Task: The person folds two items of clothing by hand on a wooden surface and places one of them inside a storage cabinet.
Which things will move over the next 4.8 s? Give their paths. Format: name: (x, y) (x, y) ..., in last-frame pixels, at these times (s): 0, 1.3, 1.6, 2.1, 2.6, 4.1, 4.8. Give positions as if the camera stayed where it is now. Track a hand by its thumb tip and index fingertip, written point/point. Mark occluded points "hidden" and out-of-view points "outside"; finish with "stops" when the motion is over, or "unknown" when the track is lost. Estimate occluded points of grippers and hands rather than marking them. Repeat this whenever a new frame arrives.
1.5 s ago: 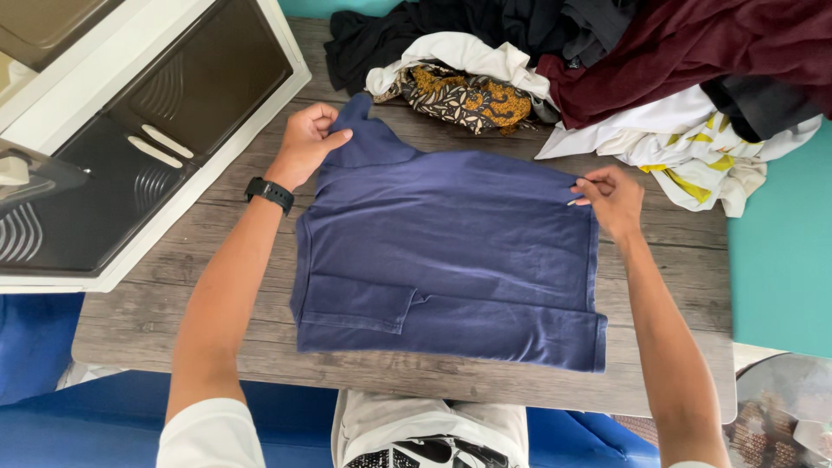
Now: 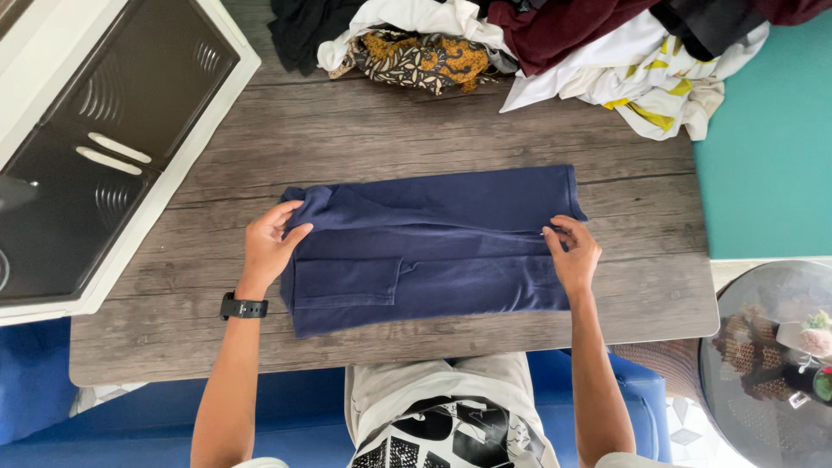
left hand: (310, 228)/(303, 204) (325, 249)/(301, 239) (291, 217)/(298, 192) (290, 196)/(292, 190) (280, 186)/(283, 172) (341, 242)/(330, 225) (344, 250)/(334, 216)
right hand: (546, 231)/(553, 221) (514, 246)/(522, 226) (514, 244)/(523, 226) (516, 242)/(526, 228) (519, 238)/(527, 227) (506, 241)/(532, 213) (356, 248)/(354, 207)

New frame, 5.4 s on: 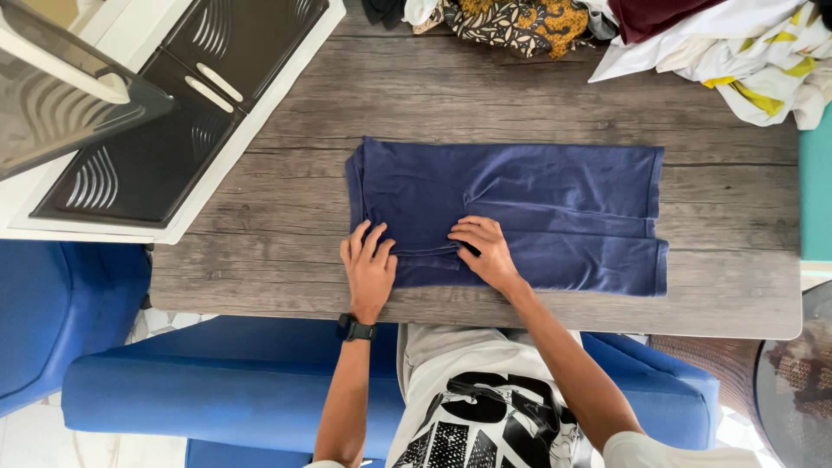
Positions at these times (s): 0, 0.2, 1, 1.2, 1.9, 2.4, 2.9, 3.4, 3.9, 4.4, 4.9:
left hand: (390, 253)/(391, 242) (379, 239)/(379, 228) (378, 191)/(380, 177) (377, 187)/(381, 174) (381, 208)/(379, 179) (446, 214)/(432, 186) (436, 218)/(429, 198) (437, 237)/(424, 224) (432, 244)/(421, 228) (428, 244)/(419, 229) (413, 221)/(412, 209)
right hand: (460, 249)/(452, 237) (462, 239)/(454, 224) (455, 193)/(453, 185) (457, 192)/(456, 183) (458, 202)/(458, 190) (450, 208)/(450, 179) (463, 217)/(465, 183) (565, 239)/(573, 218) (609, 237)/(620, 225) (616, 237)/(623, 227) (644, 232)/(648, 221)

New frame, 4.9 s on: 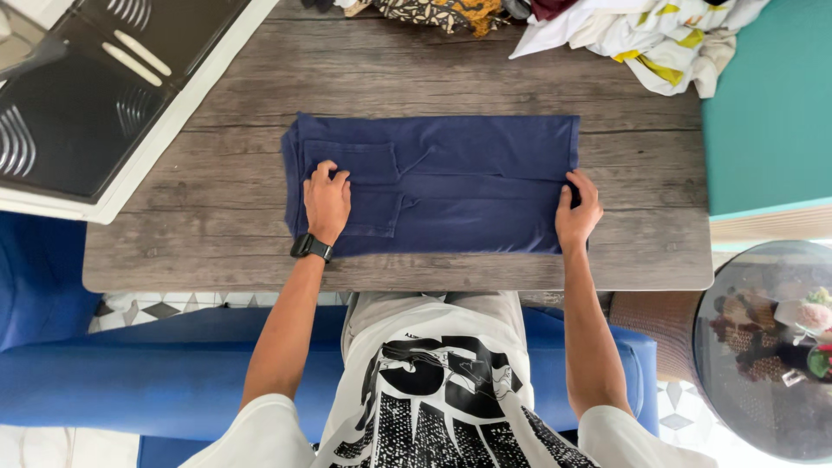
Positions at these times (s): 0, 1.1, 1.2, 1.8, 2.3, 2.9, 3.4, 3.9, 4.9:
left hand: (347, 183)/(346, 170) (347, 197)/(339, 188) (345, 190)/(336, 183) (338, 186)/(329, 185) (338, 180)/(329, 178) (331, 180)/(319, 169) (382, 210)/(353, 175) (371, 211)/(353, 180) (352, 169)/(333, 144)
right hand: (566, 188)/(569, 177) (572, 191)/(581, 186) (565, 186)/(572, 180) (555, 183)/(570, 165) (569, 176)/(577, 169) (567, 175)/(584, 159) (506, 188)/(542, 162) (484, 218)/(522, 169) (507, 182)/(526, 174)

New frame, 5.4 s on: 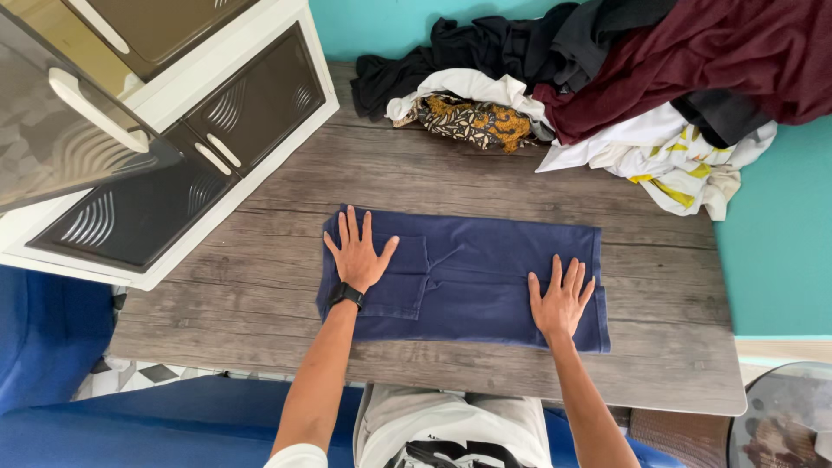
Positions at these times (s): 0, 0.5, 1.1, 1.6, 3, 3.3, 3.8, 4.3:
left hand: (391, 239)/(366, 216) (345, 213)/(351, 207) (331, 208)/(338, 199) (376, 235)/(364, 211) (432, 274)/(416, 247) (500, 284)/(486, 258) (567, 307)/(557, 277) (567, 297)/(565, 282)
right hand: (532, 275)/(559, 257) (535, 274)/(560, 256) (536, 272)/(559, 257) (538, 271)/(562, 257) (586, 271)/(607, 276) (597, 276)/(602, 282) (611, 278)/(607, 277) (597, 275)/(607, 260)

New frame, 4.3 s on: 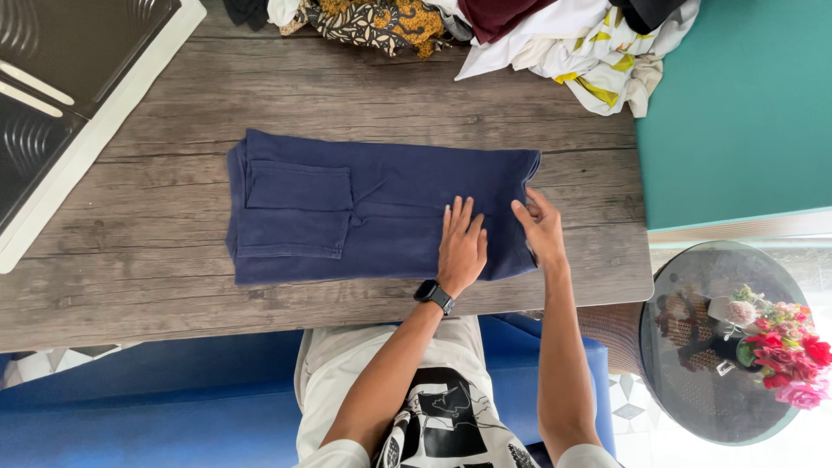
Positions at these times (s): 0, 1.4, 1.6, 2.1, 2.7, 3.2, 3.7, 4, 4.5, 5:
navy blue T-shirt: (386, 209) (364, 200) (366, 204) (363, 211) (368, 208) (369, 205) (382, 209) (384, 211) (379, 213) (356, 212)
left hand: (485, 229)/(483, 213) (465, 205)/(447, 172) (466, 207)/(462, 168) (454, 210)/(451, 188) (454, 231)/(454, 203) (455, 232)/(448, 205) (468, 228)/(460, 201) (468, 232)/(462, 206) (459, 214)/(455, 202) (431, 199)/(441, 213)
right hand: (513, 203)/(525, 185) (455, 246)/(459, 226) (460, 246)/(463, 229) (470, 237)/(481, 214) (489, 228)/(504, 206) (478, 220)/(485, 216) (492, 212)/(494, 210) (489, 220)/(493, 212) (476, 227)/(488, 207) (426, 232)/(429, 212)

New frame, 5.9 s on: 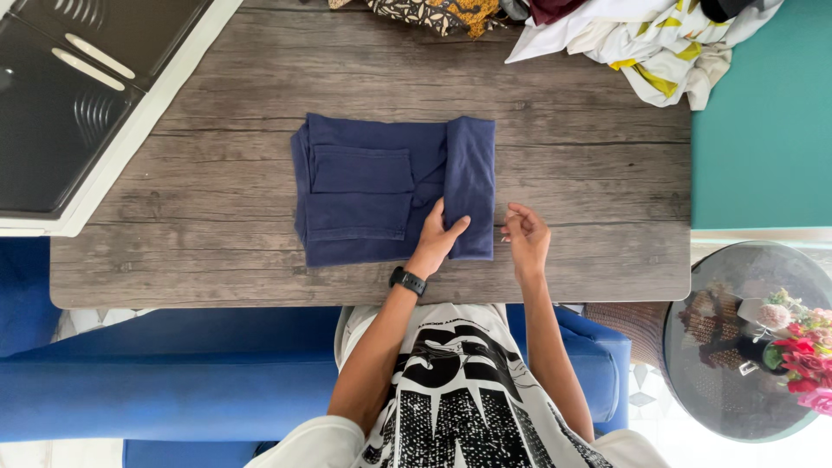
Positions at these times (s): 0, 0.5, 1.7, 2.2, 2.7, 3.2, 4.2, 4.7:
navy blue T-shirt: (395, 190) (394, 196) (395, 193) (392, 191) (419, 192) (420, 194) (397, 194) (399, 191)
left hand: (468, 219)/(459, 194) (464, 233)/(457, 206) (446, 225)/(443, 208) (447, 219)/(442, 191) (475, 221)/(468, 195) (475, 211)/(470, 195) (433, 206)/(436, 194) (424, 215)/(419, 220)
right hand: (510, 215)/(509, 206) (493, 210)/(492, 202) (448, 172)/(455, 142) (476, 202)/(488, 201) (506, 203)/(515, 204) (493, 211)/(502, 187) (452, 223)/(450, 204) (466, 218)/(472, 206)

